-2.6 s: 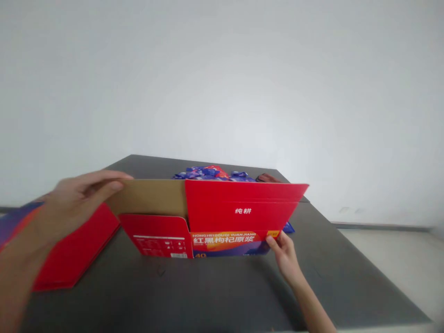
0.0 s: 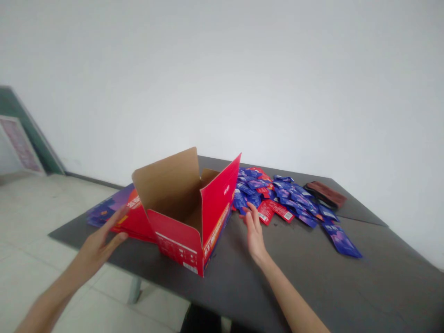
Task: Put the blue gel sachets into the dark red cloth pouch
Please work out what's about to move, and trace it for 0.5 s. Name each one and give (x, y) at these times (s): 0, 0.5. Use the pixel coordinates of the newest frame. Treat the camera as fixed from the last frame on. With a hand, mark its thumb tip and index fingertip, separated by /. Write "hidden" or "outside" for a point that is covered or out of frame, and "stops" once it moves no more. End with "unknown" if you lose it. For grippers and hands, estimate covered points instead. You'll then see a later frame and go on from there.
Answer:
left hand: (131, 233)/(127, 208) (143, 231)/(139, 211)
right hand: (246, 214)/(243, 205) (189, 269)/(225, 218)

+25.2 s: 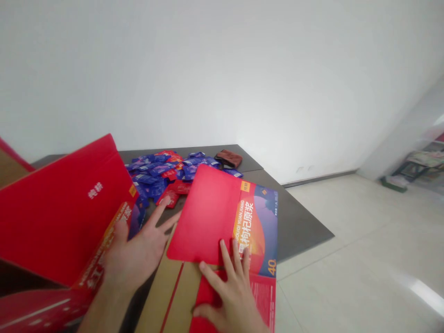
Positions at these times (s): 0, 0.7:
flattened red printed cardboard box: (219, 250) (219, 230)
left hand: (149, 222)/(177, 209) (185, 216)/(176, 202)
right hand: (199, 308)/(201, 263) (278, 254)/(267, 236)

